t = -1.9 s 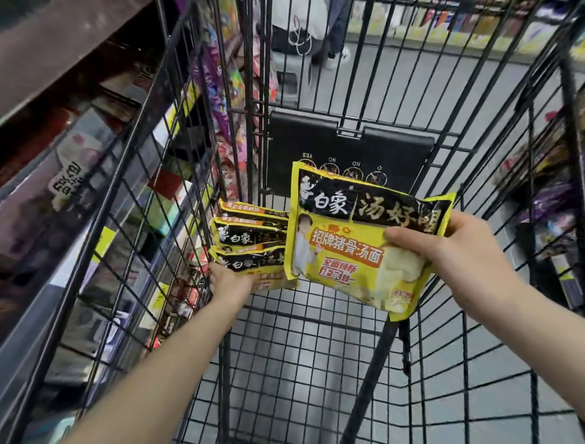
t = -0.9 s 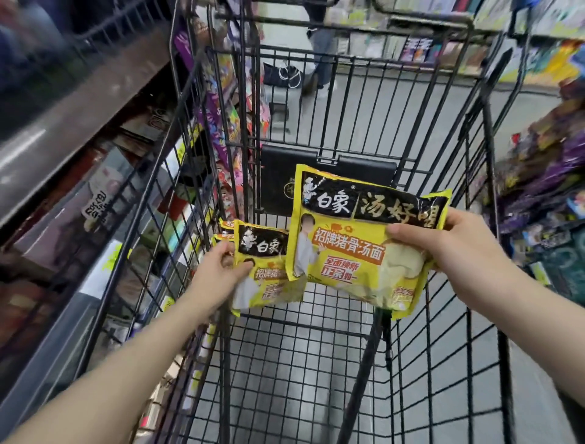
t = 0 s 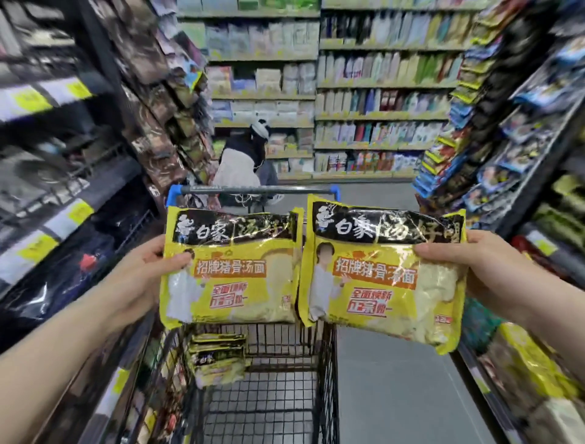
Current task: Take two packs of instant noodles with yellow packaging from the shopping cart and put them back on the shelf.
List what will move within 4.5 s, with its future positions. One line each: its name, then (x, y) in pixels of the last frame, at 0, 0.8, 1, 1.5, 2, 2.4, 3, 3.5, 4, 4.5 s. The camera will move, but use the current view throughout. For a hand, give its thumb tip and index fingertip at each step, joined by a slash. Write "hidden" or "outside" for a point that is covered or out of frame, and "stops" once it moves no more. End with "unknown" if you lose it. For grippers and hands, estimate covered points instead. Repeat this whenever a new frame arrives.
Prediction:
yellow instant noodle pack: (232, 267) outside hidden hidden hidden hidden hidden hidden hidden hidden
left hand: (186, 261)/(198, 246) outside/(582, 282) outside unknown

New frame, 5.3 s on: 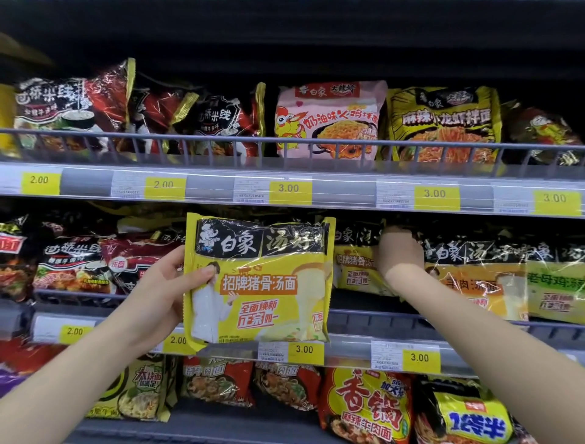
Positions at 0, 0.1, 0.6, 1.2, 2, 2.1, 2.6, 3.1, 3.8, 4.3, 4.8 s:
yellow instant noodle pack: (259, 280) (259, 280) (272, 275) (285, 275) (302, 250) (295, 249) (278, 253) stops
left hand: (212, 273)/(220, 249) (211, 272)/(221, 248) (227, 264)/(234, 245) (243, 265)/(244, 255) (263, 324)/(258, 280) (264, 329)/(262, 281) (259, 342)/(267, 290) (260, 339)/(266, 290) (261, 343)/(265, 289) (268, 333)/(274, 283) (190, 350)/(210, 290)
right hand: (386, 248)/(388, 241) (389, 251)/(395, 218) (373, 252)/(375, 218) (321, 271)/(317, 275) (322, 243)/(329, 242) (310, 242)/(324, 245) (290, 249)/(312, 254) (302, 247)/(311, 250) (327, 276)/(326, 276) (350, 305)/(356, 286) (337, 338)/(329, 297)

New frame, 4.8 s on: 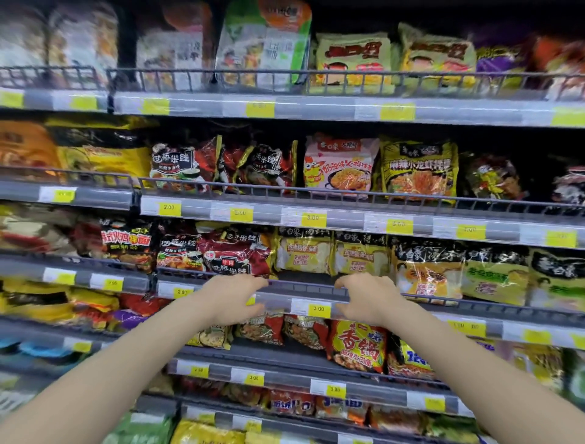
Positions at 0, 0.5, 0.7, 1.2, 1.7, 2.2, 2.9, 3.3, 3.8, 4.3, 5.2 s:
left hand: (268, 302)/(272, 275) (171, 310)/(174, 282) (104, 336)/(106, 307) outside unknown
right hand: (335, 300)/(333, 280) (274, 288)/(265, 266) (238, 292)/(227, 266) (48, 394)/(21, 361) unknown

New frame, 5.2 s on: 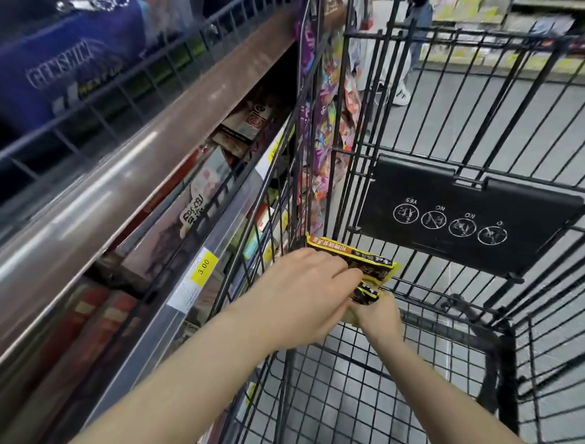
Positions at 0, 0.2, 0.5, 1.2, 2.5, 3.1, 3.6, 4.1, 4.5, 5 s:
yellow instant noodle pack: (358, 298) (362, 297) (405, 283) (518, 280) outside hidden hidden hidden hidden hidden
yellow instant noodle pack: (356, 261) (356, 261) (356, 261) (354, 272) (383, 278) (546, 213) hidden hidden hidden hidden
left hand: (351, 292)/(356, 272) (349, 292)/(356, 273) (339, 282)/(342, 256) (330, 275)/(333, 237) (371, 263)/(366, 256) (435, 110)/(429, 100) unknown
right hand: (340, 296)/(354, 298) (347, 295)/(357, 300) (413, 286)/(432, 303) (530, 289)/(559, 314) outside unknown

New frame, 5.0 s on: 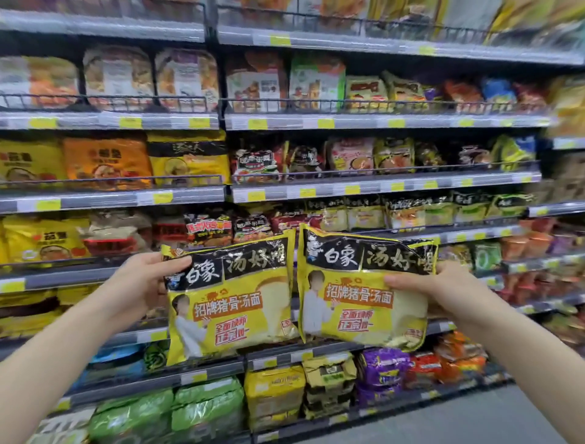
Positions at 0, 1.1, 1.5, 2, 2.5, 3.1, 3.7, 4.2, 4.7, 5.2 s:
yellow instant noodle pack: (366, 287) (440, 228) (417, 221) (404, 223) (376, 210) (369, 214) (371, 214) (383, 212) stops
yellow instant noodle pack: (232, 297) (363, 224) (361, 219) (355, 225) (347, 225) (345, 224) (346, 224) (347, 221) (349, 210) (333, 215)
left hand: (192, 262)/(199, 264) (343, 206)/(338, 212) (344, 204)/(338, 210) (340, 212)/(337, 215) (334, 211)/(330, 213) (332, 210)/(327, 213) (334, 210)/(328, 212) (335, 207)/(331, 210) (332, 218)/(323, 210) (349, 242)/(336, 227)
right hand: (382, 283)/(401, 275) (455, 219)/(456, 226) (428, 213)/(429, 218) (414, 219)/(413, 222) (379, 202)/(384, 202) (370, 209)/(380, 210) (369, 208)/(369, 194) (355, 217)/(351, 217) (356, 208)/(355, 206) (337, 211)/(341, 209)

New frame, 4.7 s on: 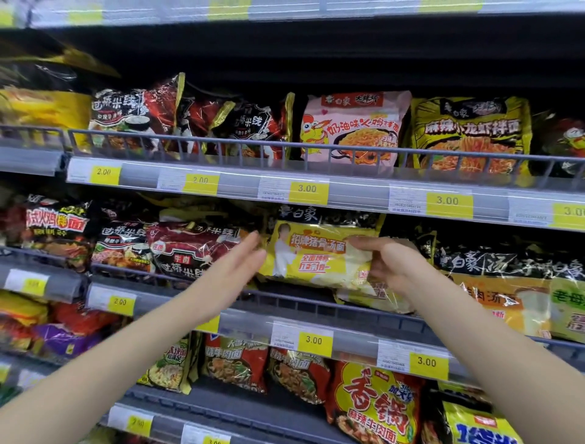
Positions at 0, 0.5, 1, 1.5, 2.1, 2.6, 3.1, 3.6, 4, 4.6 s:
yellow instant noodle pack: (402, 270) (402, 270) (402, 270) (402, 270) (402, 270) (402, 270) (384, 266) stops
yellow instant noodle pack: (320, 247) (298, 252) (296, 257) (301, 259) (297, 258) stops
left hand: (266, 255)/(265, 234) (275, 325)/(280, 277) (282, 324)/(281, 277) (298, 263)/(283, 247) (281, 263)/(266, 252) (294, 266)/(266, 250) (355, 279)/(349, 281) (361, 280)/(348, 273) (412, 284)/(394, 265) (460, 290)/(433, 272)
right hand: (346, 246)/(346, 242) (309, 245)/(332, 245) (321, 259)/(327, 260) (321, 260)/(336, 256) (315, 278)/(330, 265) (318, 272)/(323, 272) (420, 293)/(421, 297) (399, 296)/(405, 298) (454, 290)/(446, 293) (530, 313)/(544, 290)

